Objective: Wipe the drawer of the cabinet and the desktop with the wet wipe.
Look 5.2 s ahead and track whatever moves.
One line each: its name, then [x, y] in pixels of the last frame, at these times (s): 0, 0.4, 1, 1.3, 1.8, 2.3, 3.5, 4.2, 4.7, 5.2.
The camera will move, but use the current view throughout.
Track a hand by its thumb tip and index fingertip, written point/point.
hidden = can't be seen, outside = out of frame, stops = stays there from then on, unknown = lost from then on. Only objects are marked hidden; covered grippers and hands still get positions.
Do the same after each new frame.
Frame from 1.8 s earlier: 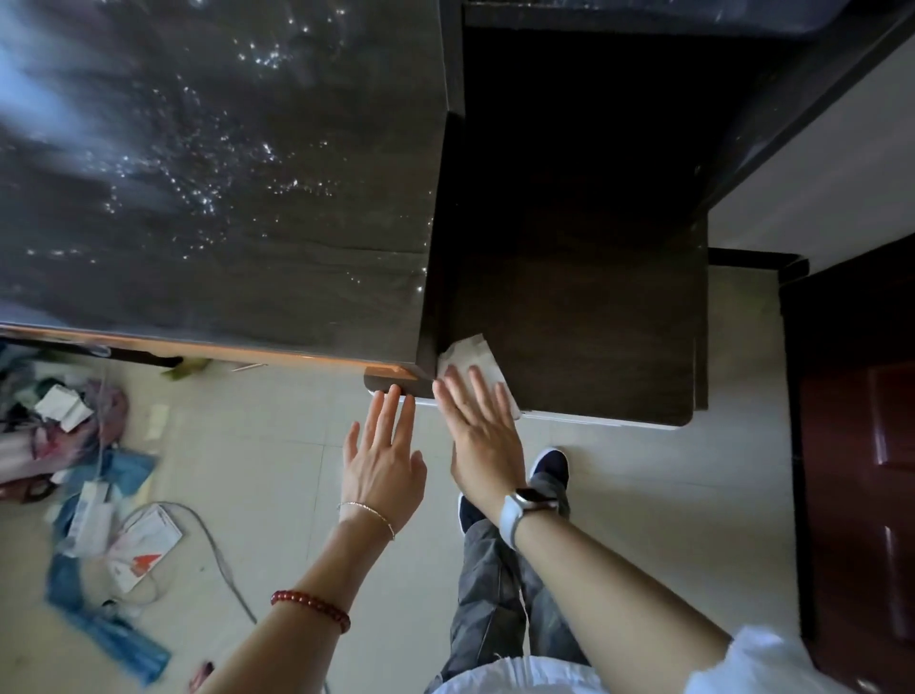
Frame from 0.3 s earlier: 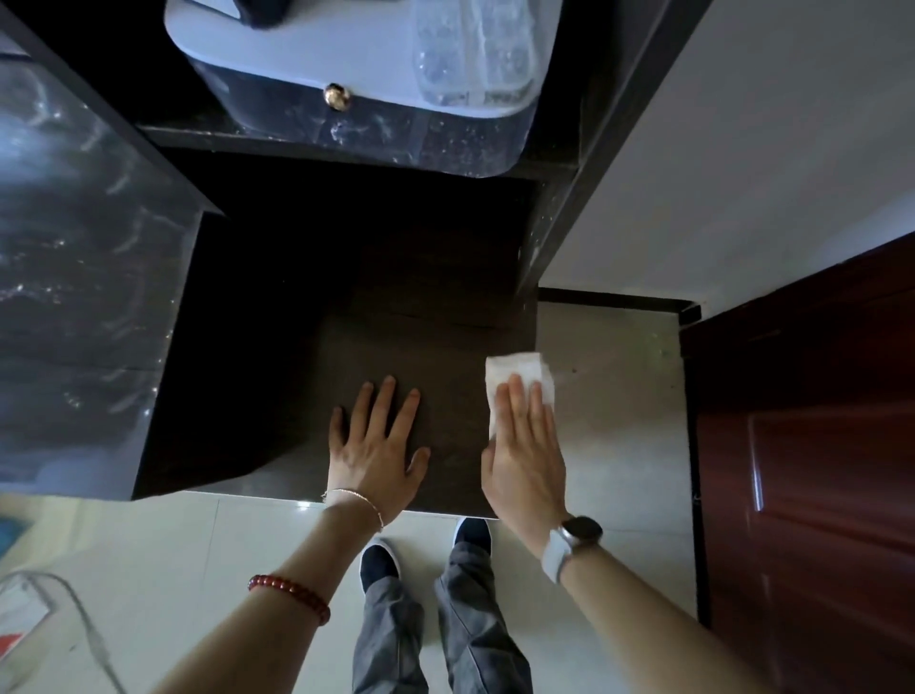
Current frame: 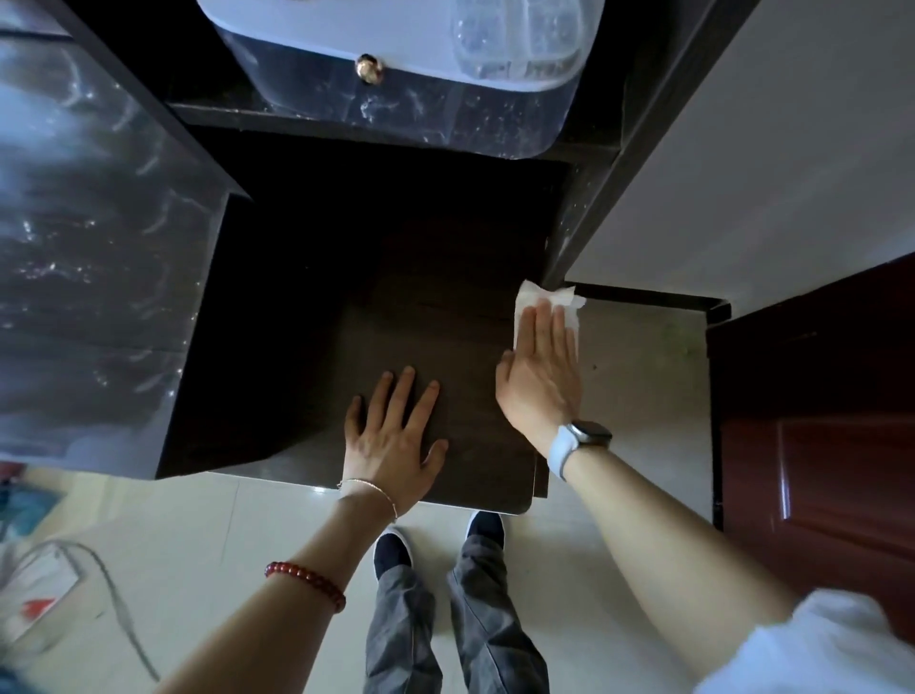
white wet wipe: [548, 315] [463, 428] [330, 449] [247, 480] outside outside [110, 311] outside outside [79, 91]
left hand: [443, 443]/[429, 393] [367, 466]/[355, 430] [266, 532]/[255, 494] [175, 599]/[171, 547] outside outside outside/[24, 102] outside/[16, 111] outside outside
right hand: [510, 349]/[535, 301] [448, 477]/[428, 431] [334, 510]/[297, 457] [254, 527]/[245, 496] outside outside [67, 328]/[155, 305] outside outside/[8, 191] [45, 112]/[122, 83]

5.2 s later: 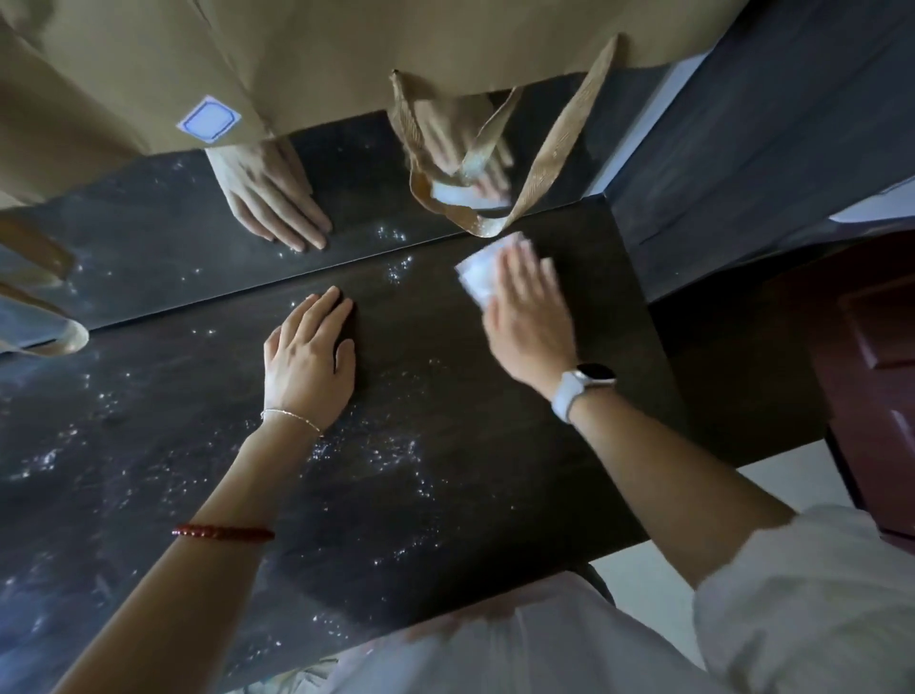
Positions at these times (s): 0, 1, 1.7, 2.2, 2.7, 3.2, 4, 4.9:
white wet wipe: [495, 272] [433, 284] [366, 295] [434, 305] [598, 431] [553, 401] [227, 604] outside
left hand: [343, 337]/[343, 294] [332, 341]/[318, 307] [207, 428]/[187, 395] [298, 545]/[269, 497] [328, 641]/[266, 602] [314, 661]/[246, 610] outside outside
right hand: [496, 298]/[510, 253] [414, 325]/[435, 273] [378, 332]/[371, 286] [437, 344]/[435, 299] [582, 474]/[591, 426] [524, 430]/[553, 387] [193, 661]/[239, 586] outside

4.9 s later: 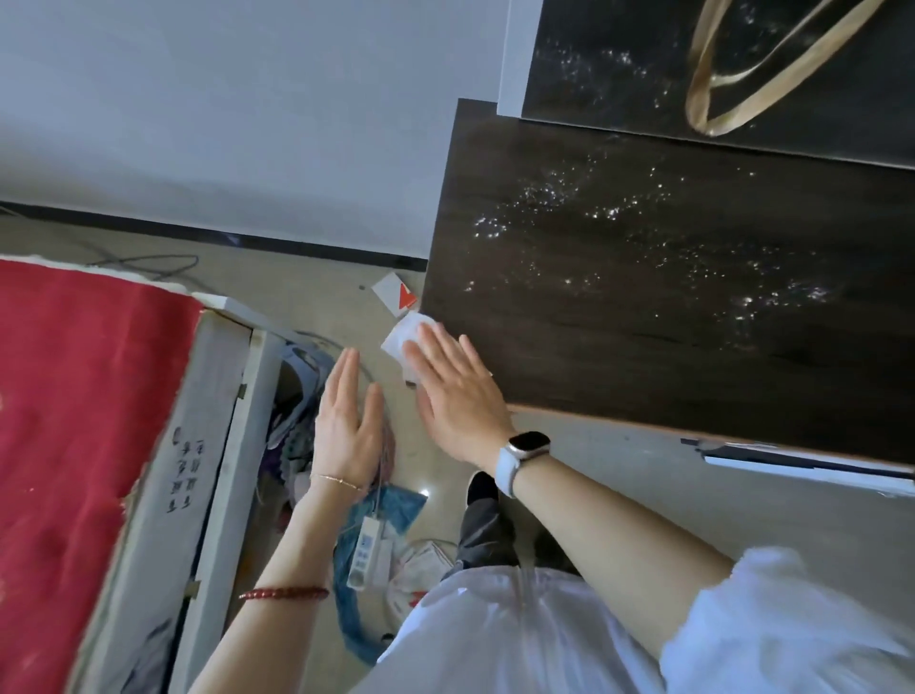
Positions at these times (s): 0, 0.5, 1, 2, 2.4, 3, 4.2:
white wet wipe: [416, 343] [455, 378] [571, 359] [815, 334] [843, 302] [623, 324] [462, 318]
left hand: [377, 379]/[354, 345] [476, 403]/[469, 365] [609, 399]/[603, 363] [835, 376]/[829, 342] [864, 341]/[876, 307] [652, 340]/[632, 299] [485, 347]/[471, 326]
right hand: [422, 378]/[413, 333] [565, 345]/[551, 320] [767, 439]/[767, 400] [905, 388]/outside outside [859, 386]/[870, 347] [720, 340]/[750, 311]

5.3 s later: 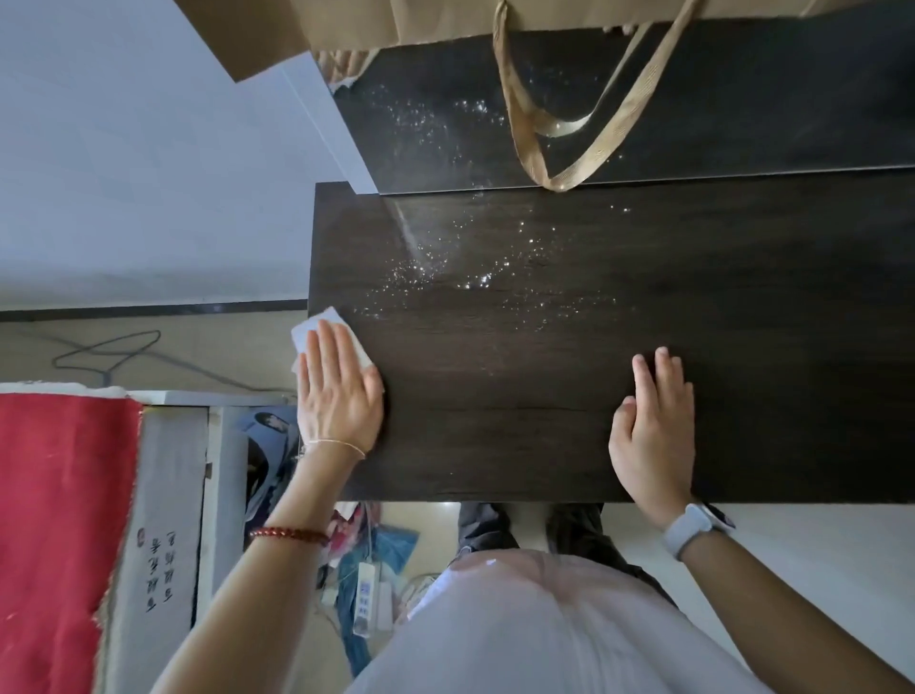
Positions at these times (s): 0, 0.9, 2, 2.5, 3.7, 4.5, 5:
white wet wipe: [332, 348] [413, 362] [547, 288] [388, 229] [773, 205] [549, 259] [713, 204]
left hand: [366, 367]/[334, 327] [459, 368]/[409, 343] [579, 321]/[550, 288] [434, 248]/[395, 216] [810, 239]/[797, 187] [599, 285]/[555, 243] [752, 231]/[727, 182]
right hand: [631, 398]/[638, 360] [710, 385]/[723, 347] [744, 372]/[750, 330] [629, 336]/[644, 303] [860, 358]/[861, 319] [752, 344]/[753, 303] [881, 385]/[902, 337]

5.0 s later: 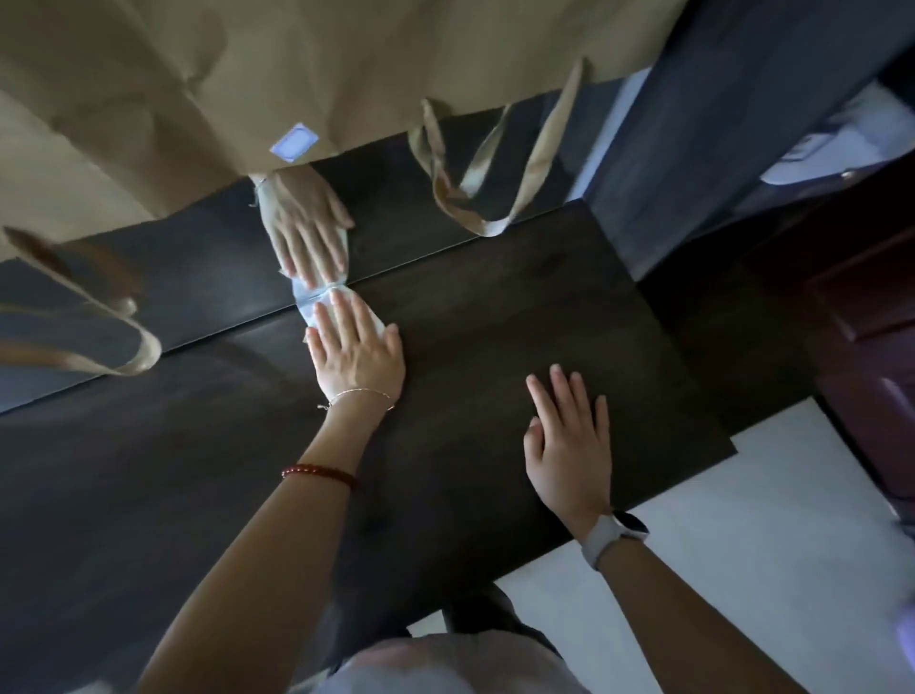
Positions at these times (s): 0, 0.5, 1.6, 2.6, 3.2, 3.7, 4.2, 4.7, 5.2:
white wet wipe: [339, 315] [526, 269] [457, 440] [352, 491] [466, 504] [146, 692] outside outside outside
left hand: [385, 327]/[347, 290] [557, 307]/[548, 261] [440, 414]/[443, 412] [301, 521]/[279, 486] [285, 550]/[266, 500] outside/[67, 662] outside outside outside
right hand: [535, 428]/[533, 380] [584, 423]/[580, 390] [471, 412]/[468, 407] [381, 518]/[355, 472] [466, 548]/[464, 492] outside/[154, 669] outside outside outside

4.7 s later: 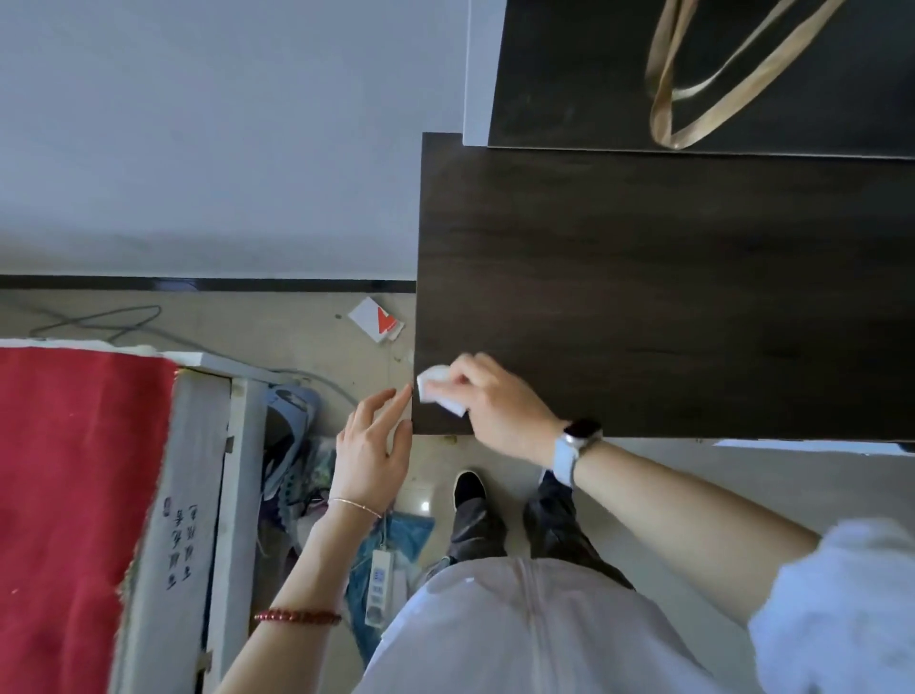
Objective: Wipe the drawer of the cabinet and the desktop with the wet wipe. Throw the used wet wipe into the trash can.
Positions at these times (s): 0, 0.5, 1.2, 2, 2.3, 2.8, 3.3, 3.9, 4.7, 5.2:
white wet wipe: [440, 388] [505, 416] [461, 176] [437, 162] [427, 320] [608, 402] [910, 470] outside outside outside
left hand: [409, 418]/[409, 389] [425, 401]/[403, 360] [424, 255]/[414, 226] [421, 282]/[416, 253] [414, 342]/[417, 327] [472, 408]/[456, 378] [699, 424]/[686, 389] outside outside outside
right hand: [474, 393]/[430, 383] [531, 426]/[492, 409] [459, 216]/[445, 180] [455, 195]/[425, 170] [456, 347]/[419, 329] [642, 445]/[606, 402] outside/[911, 455] outside outside outside

